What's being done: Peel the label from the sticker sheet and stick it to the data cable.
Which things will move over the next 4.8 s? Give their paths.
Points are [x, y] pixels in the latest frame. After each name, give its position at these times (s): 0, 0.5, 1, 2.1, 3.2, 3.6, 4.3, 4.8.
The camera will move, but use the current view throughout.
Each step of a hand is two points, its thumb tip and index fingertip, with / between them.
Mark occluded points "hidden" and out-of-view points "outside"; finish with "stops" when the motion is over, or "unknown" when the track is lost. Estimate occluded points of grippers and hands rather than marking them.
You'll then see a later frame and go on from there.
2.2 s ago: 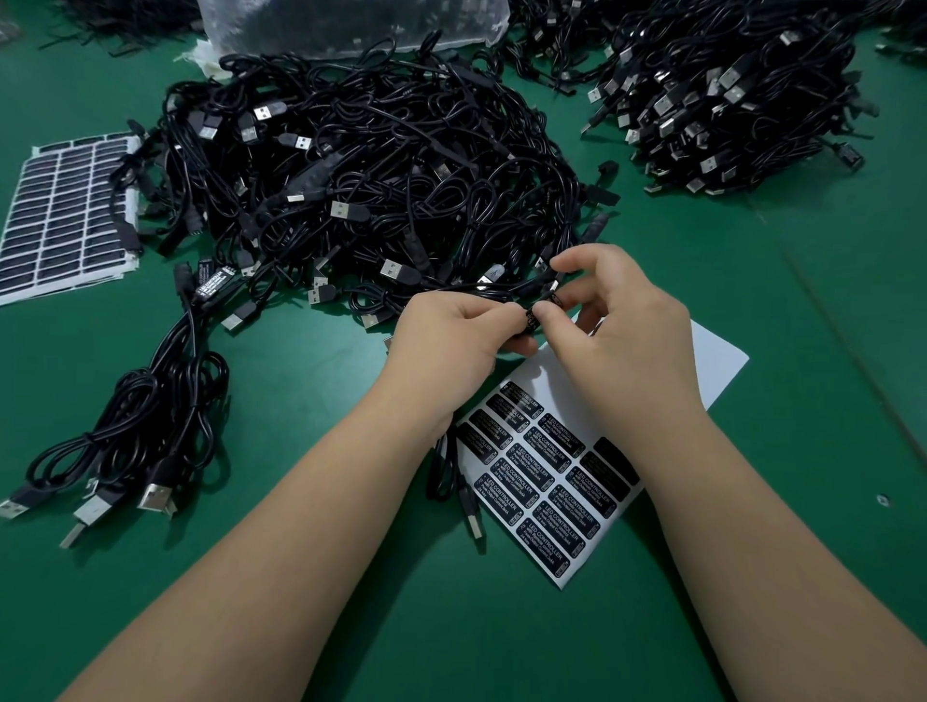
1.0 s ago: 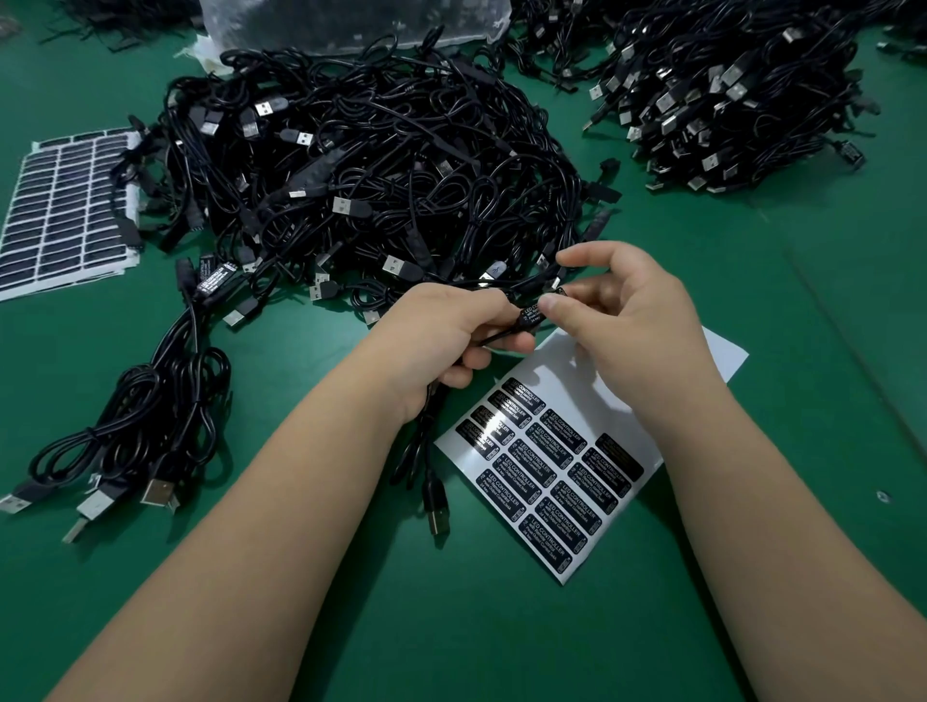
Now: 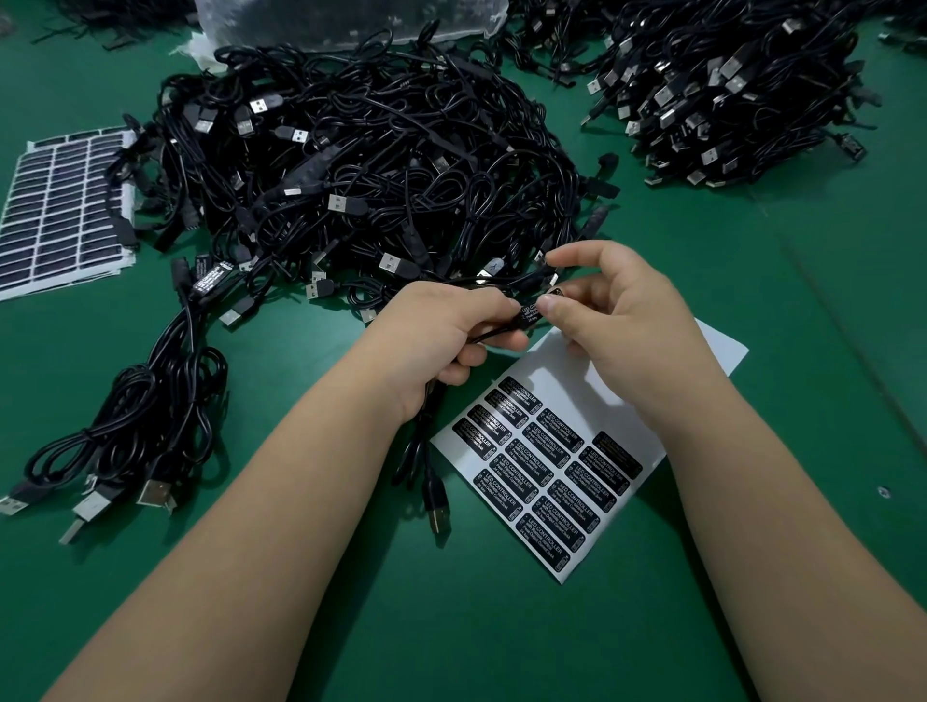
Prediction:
black USB cable: [423, 431] [423, 432] [439, 452] [441, 445] [436, 443] [436, 450] [435, 447] [446, 448]
small black label: [530, 311] [530, 312] [532, 308] [537, 289] [540, 298] [550, 304] [544, 291] [528, 288]
left hand: [512, 308]/[516, 322] [500, 312]/[514, 321] [525, 310]/[531, 335] [521, 297]/[542, 310] [525, 306]/[535, 306] [537, 318]/[553, 294] [529, 308]/[539, 294] [519, 281]/[535, 283]
right hand: [535, 291]/[539, 254] [536, 291]/[542, 254] [531, 293]/[544, 252] [561, 272]/[534, 261] [559, 287]/[538, 285] [563, 274]/[538, 293] [563, 265]/[535, 266] [543, 275]/[532, 275]

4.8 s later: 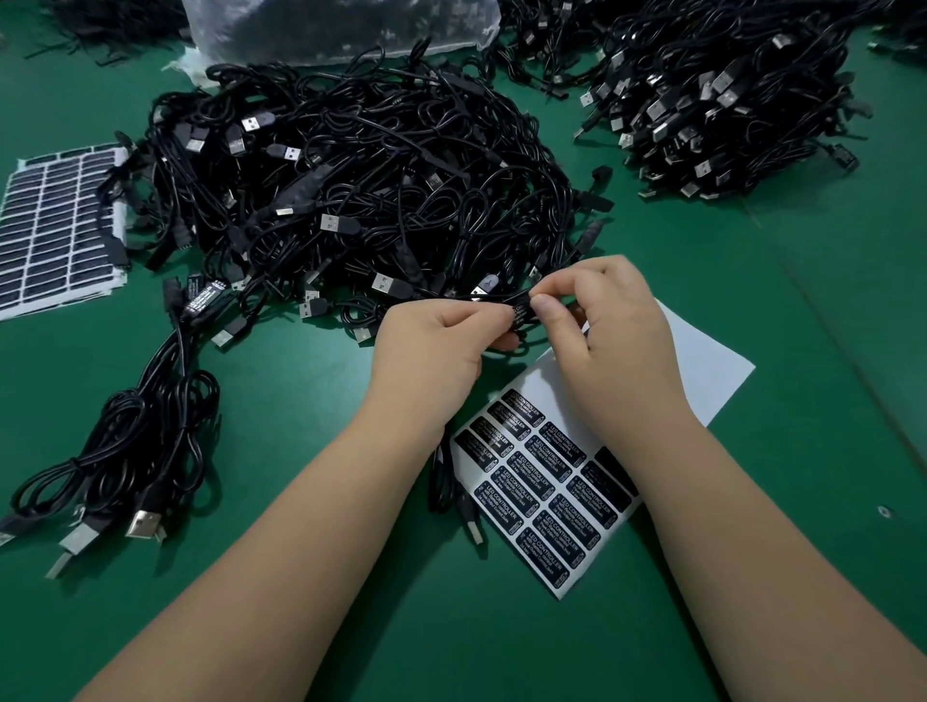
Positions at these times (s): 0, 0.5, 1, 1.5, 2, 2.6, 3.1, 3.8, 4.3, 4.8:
black USB cable: [442, 470] [444, 471] [446, 473] [451, 475] [452, 475] [451, 476] [449, 470] [446, 472] [435, 480] [454, 450]
small black label: [523, 307] [523, 298] [517, 303] [527, 306] [528, 305] [526, 305] [521, 300] [538, 310] [536, 311] [554, 308]
left hand: [513, 301]/[529, 304] [504, 289]/[523, 294] [500, 294]/[523, 299] [511, 305]/[535, 308] [514, 305]/[538, 306] [511, 305]/[539, 300] [502, 298]/[527, 305] [519, 308]/[542, 316] [527, 304]/[545, 331] [525, 329]/[547, 335]
right hand: [537, 293]/[526, 294] [523, 302]/[525, 266] [525, 295]/[525, 289] [542, 284]/[566, 260] [539, 288]/[559, 275] [536, 291]/[555, 280] [580, 271]/[562, 262] [550, 277]/[535, 317] [533, 281]/[526, 315] [566, 273]/[544, 296]

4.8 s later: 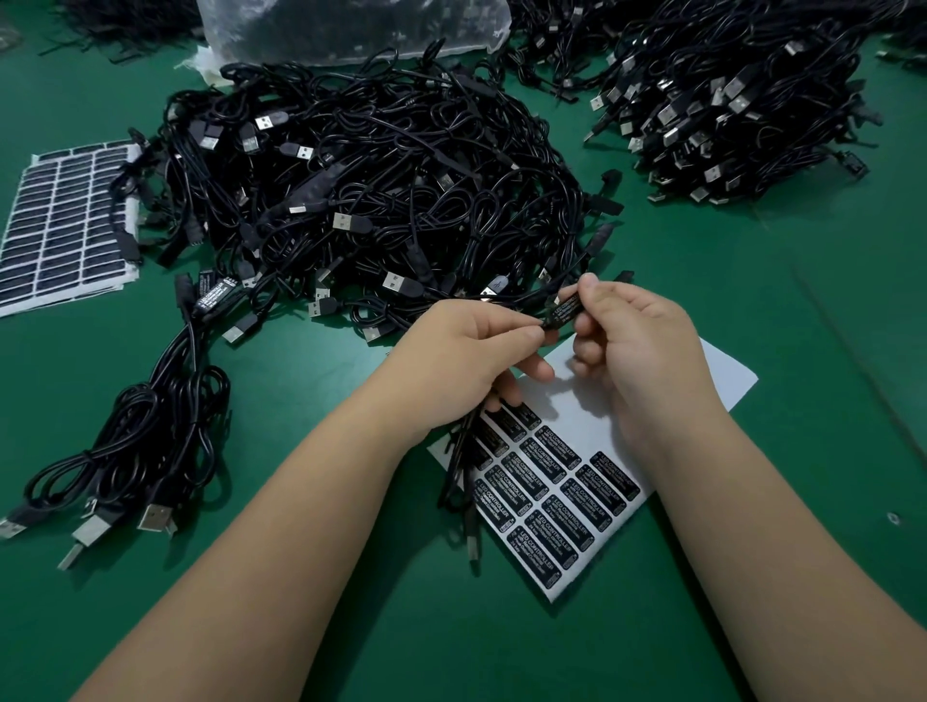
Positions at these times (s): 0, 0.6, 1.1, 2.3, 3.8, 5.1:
black USB cable: [462, 449] [430, 471] [201, 512] [183, 438] stops
black USB cable: hidden hidden hidden [444, 286] [512, 334] [504, 371]
left hand: [535, 329]/[558, 336] [518, 331]/[543, 350] [221, 292]/[244, 325] [424, 237]/[422, 232] [523, 349]/[475, 334] [559, 376]/[559, 348]
right hand: [577, 275]/[556, 297] [531, 317]/[538, 312] [565, 278]/[520, 311] [560, 299]/[539, 291] [598, 278]/[576, 286] [590, 285]/[552, 298]

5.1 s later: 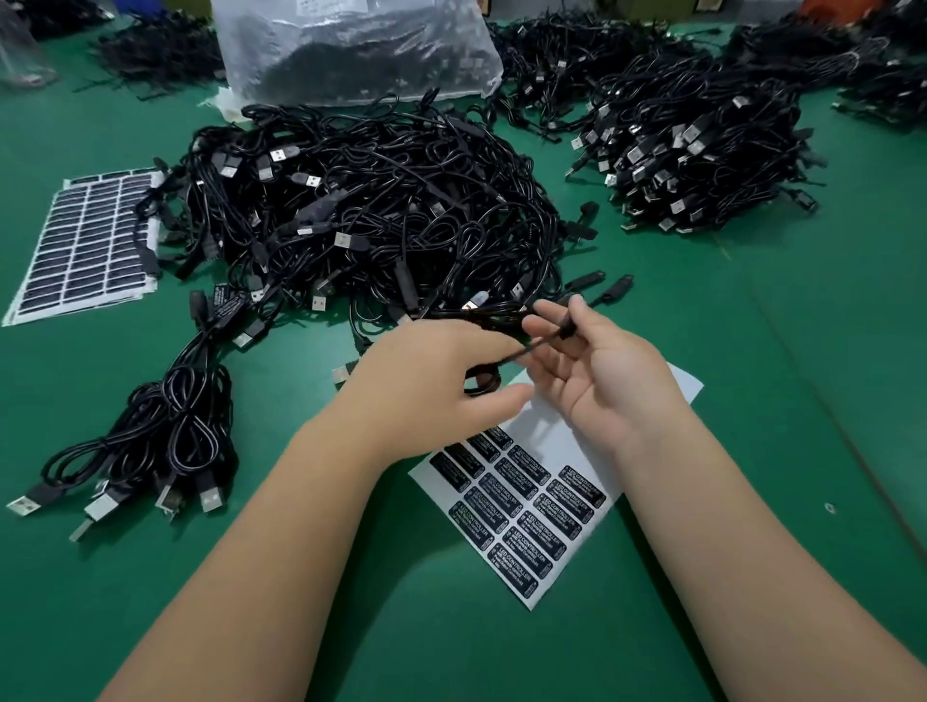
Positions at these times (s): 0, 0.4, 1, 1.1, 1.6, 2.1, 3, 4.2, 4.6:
black USB cable: [485, 373] [484, 361] [485, 333] [490, 329] [407, 420] [406, 441] [408, 412] [435, 298] [430, 305]
white sticker sheet with black labels: [550, 456] [550, 456] [550, 456] [550, 456] [550, 456] [567, 457] [538, 410] [509, 396] [509, 396]
small black label: [497, 436] [497, 436] [497, 436] [497, 436] [497, 436] [496, 407] [494, 360] [510, 322] [489, 331]
left hand: [531, 375]/[533, 352] [511, 353]/[502, 337] [509, 332]/[511, 303] [503, 325]/[502, 307] [462, 304]/[474, 340] [532, 396]/[468, 367] [474, 353]/[442, 331] [499, 316]/[461, 314] [498, 324]/[441, 322]
right hand: [562, 299]/[529, 310] [557, 299]/[540, 307] [532, 313]/[525, 318] [529, 313]/[520, 320] [517, 334]/[504, 325] [484, 428]/[480, 370] [502, 346]/[499, 336] [526, 323]/[537, 328] [509, 325]/[500, 321]

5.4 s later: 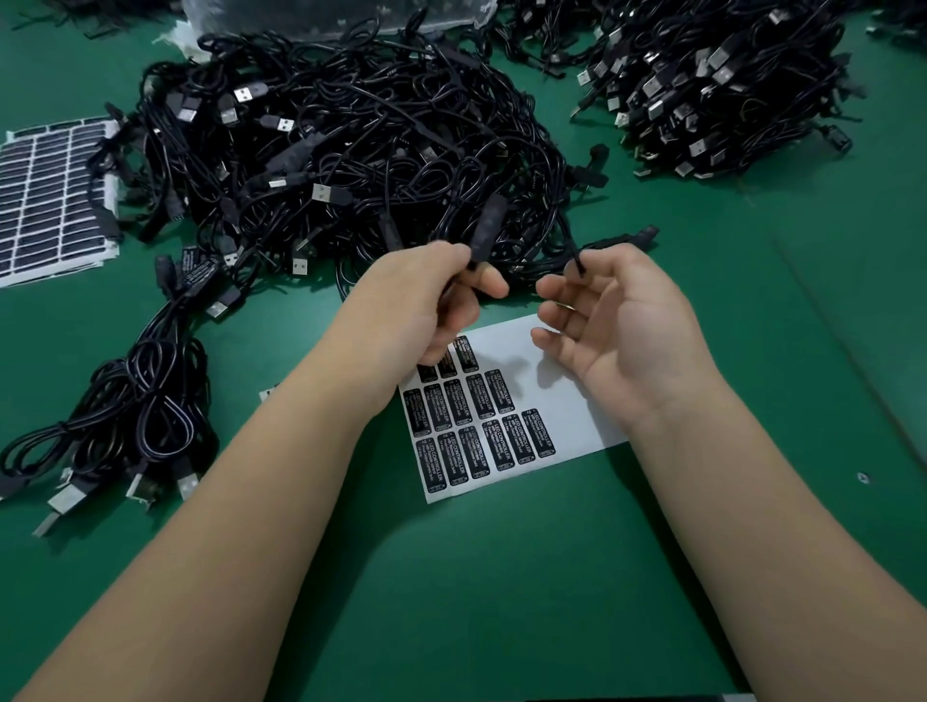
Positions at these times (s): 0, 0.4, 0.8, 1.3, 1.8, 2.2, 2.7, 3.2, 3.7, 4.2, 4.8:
black USB cable: [452, 287] [312, 341] [488, 303] [436, 275] [459, 252] [460, 273] [344, 317] [357, 298] stops
small black label: [574, 253] [569, 249] [578, 248] [563, 245] [574, 232] [539, 251] [564, 246] [513, 276] [518, 270] [506, 277] [509, 287]
left hand: [457, 249]/[496, 294] [490, 294]/[503, 279] [480, 299]/[457, 336] [419, 252]/[448, 240] [432, 245]/[480, 238] [428, 256]/[466, 262] [490, 257]/[501, 280] [497, 260]/[514, 264] [494, 257]/[533, 257] [491, 253]/[520, 250] [492, 266]/[525, 264]
right hand: [572, 255]/[561, 269] [533, 269]/[555, 263] [538, 286]/[559, 263] [551, 243]/[554, 267] [562, 248]/[568, 257] [537, 272]/[541, 274] [559, 264]/[548, 268] [524, 298]/[498, 300] [528, 287]/[507, 288] [507, 278]/[504, 294] [503, 288]/[509, 301]

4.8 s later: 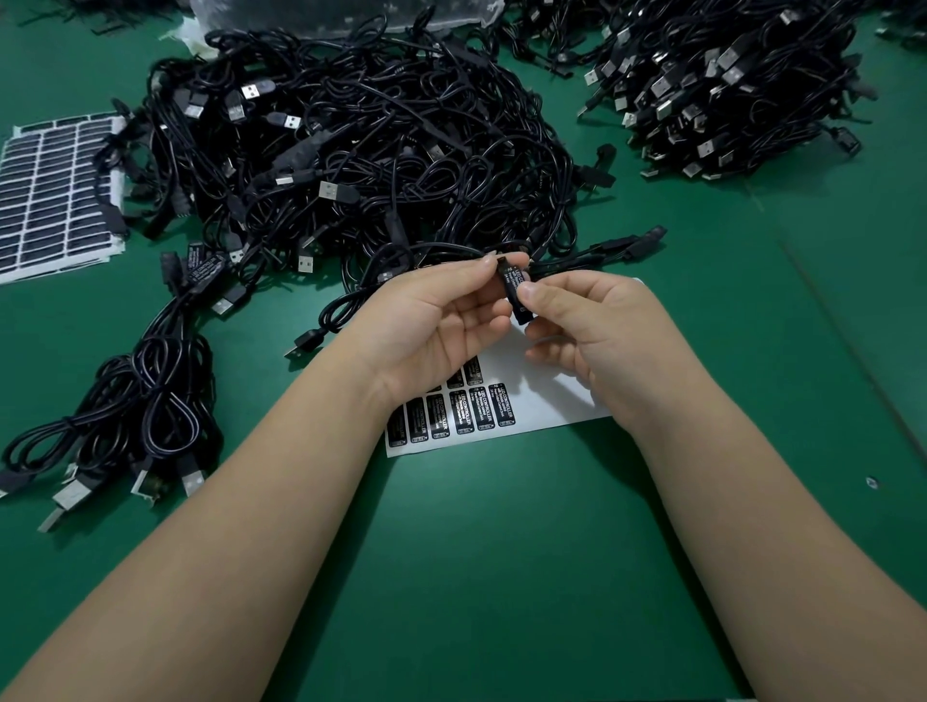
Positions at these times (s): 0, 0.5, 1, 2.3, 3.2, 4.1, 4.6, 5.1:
small black label: [516, 287] [514, 289] [515, 290] [513, 291] [513, 289] [518, 300] [520, 299] [524, 304]
left hand: [499, 265]/[532, 263] [494, 274]/[532, 271] [499, 281]/[538, 272] [505, 286]/[538, 279] [504, 288]/[537, 280] [508, 286]/[535, 279] [513, 272]/[542, 276] [511, 274]/[533, 282]

